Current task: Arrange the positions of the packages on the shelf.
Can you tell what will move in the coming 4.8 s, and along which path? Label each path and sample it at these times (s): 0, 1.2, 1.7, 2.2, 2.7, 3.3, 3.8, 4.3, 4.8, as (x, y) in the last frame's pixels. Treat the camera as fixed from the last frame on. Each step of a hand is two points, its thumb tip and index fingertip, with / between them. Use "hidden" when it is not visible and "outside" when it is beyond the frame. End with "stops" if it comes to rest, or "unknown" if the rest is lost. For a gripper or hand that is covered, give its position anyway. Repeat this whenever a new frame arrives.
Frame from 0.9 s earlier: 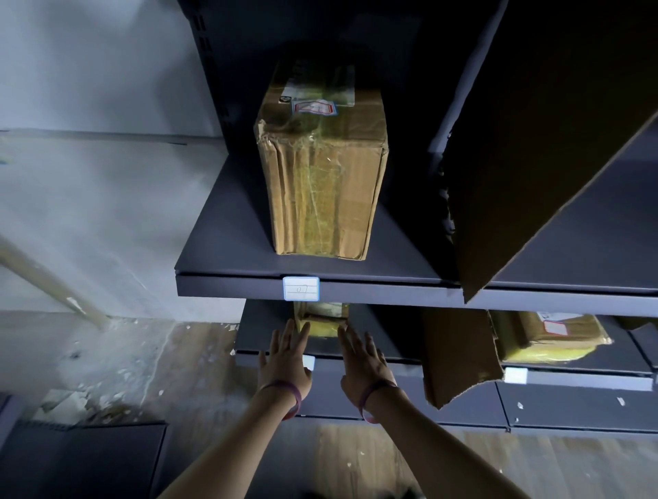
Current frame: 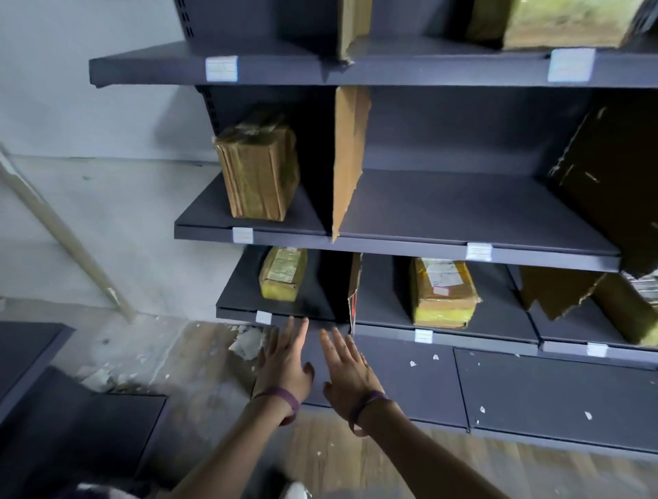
left hand: (305, 358)/(302, 313) (437, 325)/(438, 289) (442, 322)/(436, 287) (427, 324)/(427, 289) (426, 318)/(426, 283) (485, 325)/(482, 287) (646, 378)/(636, 329) outside outside
right hand: (334, 375)/(324, 325) (475, 340)/(471, 299) (489, 325)/(476, 286) (477, 324)/(464, 288) (476, 318)/(463, 282) (528, 337)/(520, 295) outside outside outside

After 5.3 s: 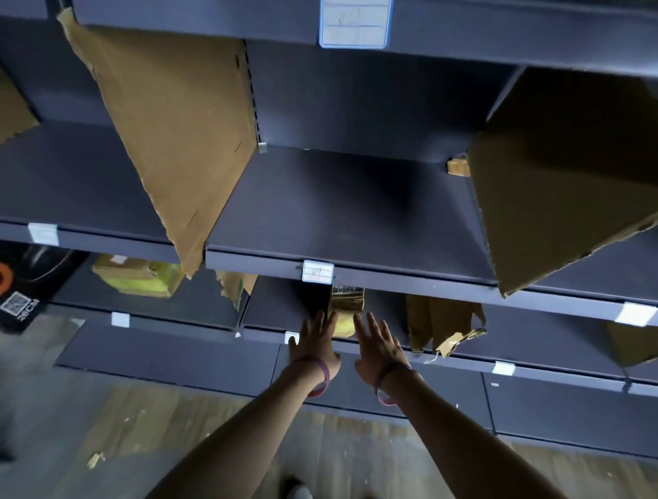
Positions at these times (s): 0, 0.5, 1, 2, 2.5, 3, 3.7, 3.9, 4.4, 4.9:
narrow yellow-taped box: (345, 310) (346, 310) (344, 306) (338, 291) (338, 291) (338, 291) (338, 291) (338, 291) (338, 291) hidden
left hand: (335, 352)/(334, 307) (336, 344)/(339, 299) (331, 330)/(338, 290) (456, 395)/(459, 341) outside outside outside outside outside outside
right hand: (364, 355)/(357, 311) (365, 347)/(359, 302) (364, 337)/(358, 294) (486, 407)/(494, 348) outside outside outside outside outside outside

